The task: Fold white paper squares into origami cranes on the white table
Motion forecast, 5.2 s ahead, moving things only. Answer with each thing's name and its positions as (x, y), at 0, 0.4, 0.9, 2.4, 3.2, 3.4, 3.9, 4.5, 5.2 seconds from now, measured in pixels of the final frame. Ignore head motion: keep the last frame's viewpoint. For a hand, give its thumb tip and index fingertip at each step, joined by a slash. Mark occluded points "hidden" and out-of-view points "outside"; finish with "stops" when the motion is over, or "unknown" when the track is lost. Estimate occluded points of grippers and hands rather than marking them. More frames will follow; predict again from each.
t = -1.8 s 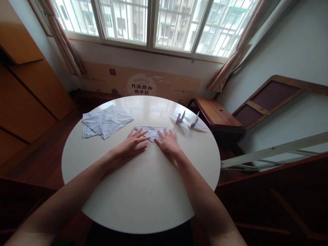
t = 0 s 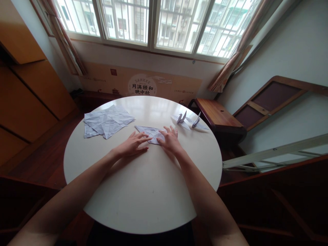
folded white paper square: (153, 135) (149, 138) (148, 138) (147, 132) (148, 132) (147, 132) (148, 132) (145, 133) (148, 135)
left hand: (148, 148)/(152, 139) (147, 146)/(148, 141) (148, 147)/(152, 142) (144, 140)/(146, 137) (144, 141)/(149, 139) (145, 142)/(150, 138) stops
right hand: (157, 138)/(159, 131) (151, 142)/(150, 137) (149, 145)/(149, 139) (158, 138)/(154, 135) (157, 137)/(155, 135) (151, 143)/(147, 138) (158, 135)/(160, 143) (150, 144)/(146, 139) (158, 138)/(157, 136)

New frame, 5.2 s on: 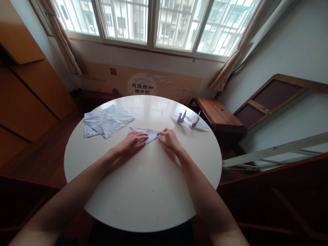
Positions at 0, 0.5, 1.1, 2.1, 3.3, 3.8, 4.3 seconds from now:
left hand: (145, 143)/(150, 138) (146, 143)/(150, 139) (145, 143)/(149, 138) (138, 137)/(144, 136) (145, 139)/(146, 132) (145, 136)/(146, 132) (144, 136)/(144, 131)
right hand: (158, 137)/(157, 136) (157, 138)/(156, 134) (156, 138)/(156, 134) (151, 140)/(150, 143) (152, 141)/(148, 133) stops

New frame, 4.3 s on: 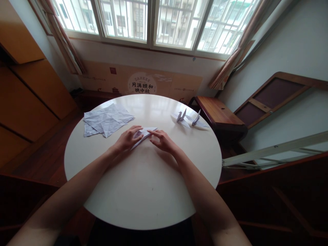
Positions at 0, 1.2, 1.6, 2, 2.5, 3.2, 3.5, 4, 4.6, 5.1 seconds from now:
left hand: (143, 135)/(144, 129) (143, 137)/(144, 132) (141, 135)/(138, 133) (141, 137)/(140, 138) (141, 137)/(139, 139) (141, 131)/(140, 132) (141, 131)/(143, 125) (141, 134)/(143, 135) (140, 134)/(145, 125) (137, 131)/(141, 123)
right hand: (151, 140)/(147, 131) (150, 141)/(147, 138) (150, 141)/(148, 138) (151, 141)/(148, 138) (150, 142)/(147, 138) (149, 141)/(145, 131) (149, 139)/(145, 130) (149, 137)/(147, 132) (150, 136)/(157, 119) (147, 141)/(149, 129)

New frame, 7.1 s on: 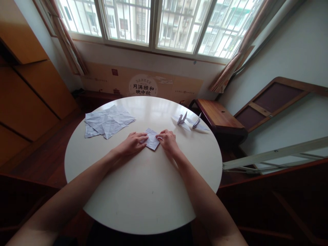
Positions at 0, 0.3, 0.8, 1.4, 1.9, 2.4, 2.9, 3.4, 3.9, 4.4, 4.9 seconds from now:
folded white paper square: (152, 139) (152, 141) (153, 141) (152, 140) (152, 141) (152, 140) (152, 140) (152, 140) (152, 140) (147, 138) (147, 135)

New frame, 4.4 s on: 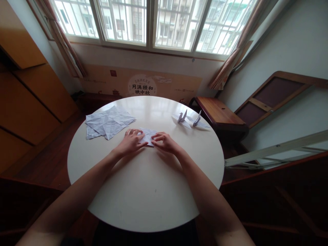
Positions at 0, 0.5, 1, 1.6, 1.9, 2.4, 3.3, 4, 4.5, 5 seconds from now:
right hand: (152, 143)/(151, 145) (156, 139)/(152, 137) stops

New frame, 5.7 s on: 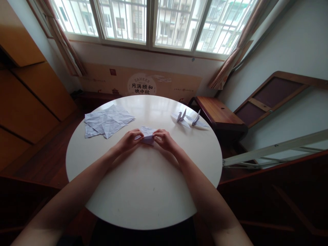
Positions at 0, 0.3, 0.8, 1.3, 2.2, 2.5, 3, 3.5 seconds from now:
right hand: (153, 138)/(151, 138) (157, 135)/(155, 137) (155, 135)/(154, 136) (154, 136)/(152, 138) (159, 135)/(156, 135) (155, 137)/(154, 135) stops

